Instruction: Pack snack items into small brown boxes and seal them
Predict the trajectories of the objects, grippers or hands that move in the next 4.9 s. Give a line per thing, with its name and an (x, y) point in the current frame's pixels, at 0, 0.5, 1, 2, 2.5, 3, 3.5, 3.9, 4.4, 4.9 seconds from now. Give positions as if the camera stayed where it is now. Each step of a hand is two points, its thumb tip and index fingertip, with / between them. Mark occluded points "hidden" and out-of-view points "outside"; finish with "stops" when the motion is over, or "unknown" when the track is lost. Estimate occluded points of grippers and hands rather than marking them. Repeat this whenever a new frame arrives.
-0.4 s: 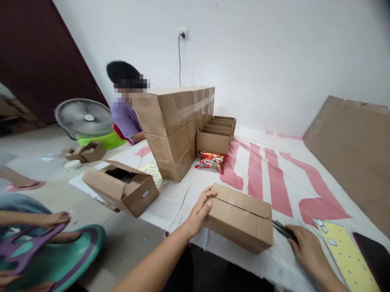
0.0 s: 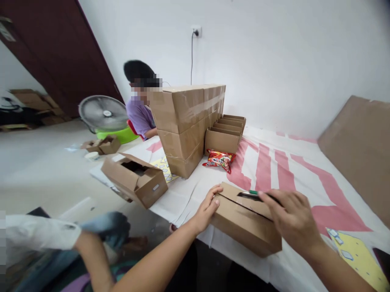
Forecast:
small brown cardboard box: (245, 219) (242, 224) (246, 220) (245, 221) (243, 221) (244, 222) (245, 224) (245, 229) (246, 221) (245, 219)
green utility knife: (256, 196) (241, 196) (288, 217) (301, 254) stops
right hand: (274, 204)/(259, 194) (245, 202)/(232, 196) (304, 224)/(278, 214) (250, 206)/(245, 198) (244, 204)/(240, 199) (245, 200)/(240, 203) (244, 200)/(238, 203) (255, 208)/(251, 211) (308, 249)/(312, 254) (291, 286)/(292, 285)

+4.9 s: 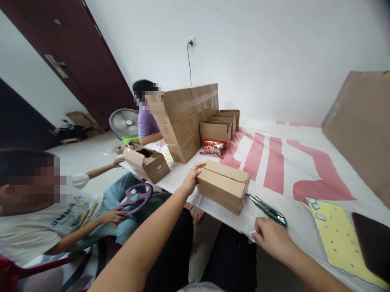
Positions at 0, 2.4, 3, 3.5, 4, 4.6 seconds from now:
small brown cardboard box: (222, 186) (228, 183) (219, 172) (210, 153) stops
purple tissue pack: hidden (248, 204) (238, 159) (243, 130) (227, 126) (240, 178)
left hand: (201, 171)/(204, 165) (202, 189)/(201, 188) (196, 172)/(195, 172) (212, 141)/(213, 134) (227, 122)/(223, 114) (227, 184)/(226, 156)
right hand: (256, 232)/(258, 233) (222, 197)/(218, 195) (242, 164)/(244, 151) (245, 125)/(247, 124) unknown

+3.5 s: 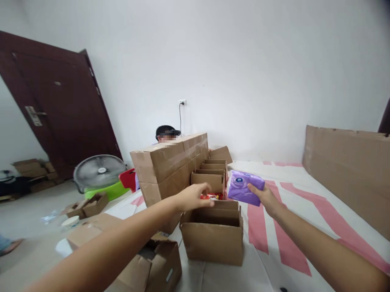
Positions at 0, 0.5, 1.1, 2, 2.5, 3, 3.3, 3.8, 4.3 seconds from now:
small brown cardboard box: (213, 234) (213, 234) (213, 234) (211, 215) (199, 211) (202, 201) (203, 198) (206, 191) (206, 185)
purple tissue pack: (245, 188) (225, 180) (260, 271) (210, 248) (204, 244) (206, 227) (208, 223) (211, 213) (210, 206)
left hand: (212, 207)/(211, 194) (225, 176)/(219, 166) (243, 288)/(233, 229) (202, 268)/(217, 241) (193, 265)/(204, 234) (200, 248)/(208, 220) (202, 241)/(210, 216) (206, 226)/(212, 206) (208, 214)/(212, 198)

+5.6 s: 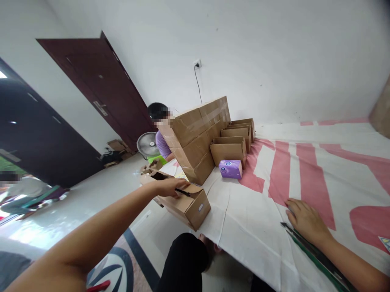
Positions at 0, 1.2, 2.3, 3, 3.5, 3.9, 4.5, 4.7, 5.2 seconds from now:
small brown cardboard box: (188, 203) (222, 207) hidden (214, 190) (209, 193) (207, 193) (203, 196) (205, 197) (206, 196)
left hand: (179, 198)/(191, 185) (229, 203)/(225, 188) unknown
right hand: (288, 209)/(286, 202) (289, 210)/(286, 202) (297, 219)/(290, 206) (293, 214)/(289, 205) (287, 210)/(287, 204) (255, 202)/(252, 196) (207, 187)/(209, 192) (211, 188)/(213, 190) (206, 218)/(206, 191)

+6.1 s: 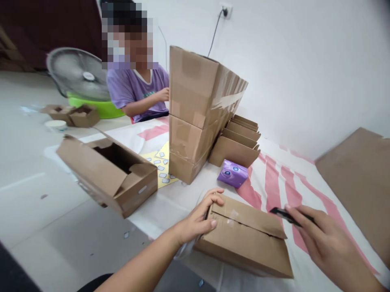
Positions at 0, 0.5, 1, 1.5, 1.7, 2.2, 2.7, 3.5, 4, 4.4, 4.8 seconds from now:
small brown cardboard box: (245, 237) (238, 237) (243, 234) (245, 233) (245, 233) (230, 227) (230, 224) (242, 231) (246, 237) (251, 249) (247, 241)
green utility knife: (292, 217) (259, 210) (303, 232) (312, 281) stops
left hand: (218, 226)/(222, 207) (218, 223)/(223, 205) (217, 222)/(222, 206) (218, 222)/(222, 206) (218, 220)/(222, 205) (220, 219)/(223, 204) (219, 219)/(223, 203) (219, 217)/(224, 203) (216, 205)/(212, 204) (218, 265)/(227, 272) (230, 280)/(237, 265)
right hand: (300, 227)/(286, 211) (254, 221)/(234, 211) (310, 240)/(293, 225) (290, 241)/(282, 231) (270, 220)/(261, 212) (240, 230)/(229, 224) (253, 230)/(247, 232) outside (301, 260)/(294, 243) outside outside/(278, 256)

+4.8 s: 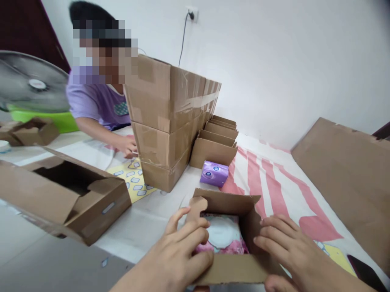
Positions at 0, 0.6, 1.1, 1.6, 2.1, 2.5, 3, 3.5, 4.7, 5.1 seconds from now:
small brown cardboard box: (227, 239) (230, 239) (228, 243) (224, 232) (230, 237) (215, 218) (221, 193) (221, 193) (221, 193) (218, 173)
pink wet wipes pack: (222, 235) (222, 235) (222, 235) (235, 245) (248, 220) (260, 198) (269, 149) (271, 149) (208, 214) (209, 208)
left hand: (206, 284)/(213, 267) (195, 267)/(200, 274) (196, 266)/(199, 287) (199, 251)/(206, 261) (199, 245)/(199, 257) (187, 216)/(192, 225) (245, 157)/(234, 148) unknown
right hand: (262, 291)/(254, 247) (263, 226)/(254, 202) (243, 233)/(226, 219) (209, 247)/(194, 239) (228, 239)/(227, 236) (275, 217)/(269, 181) (279, 150)/(271, 146) (275, 156)/(265, 146) (226, 205)/(222, 198) (227, 204)/(222, 196)

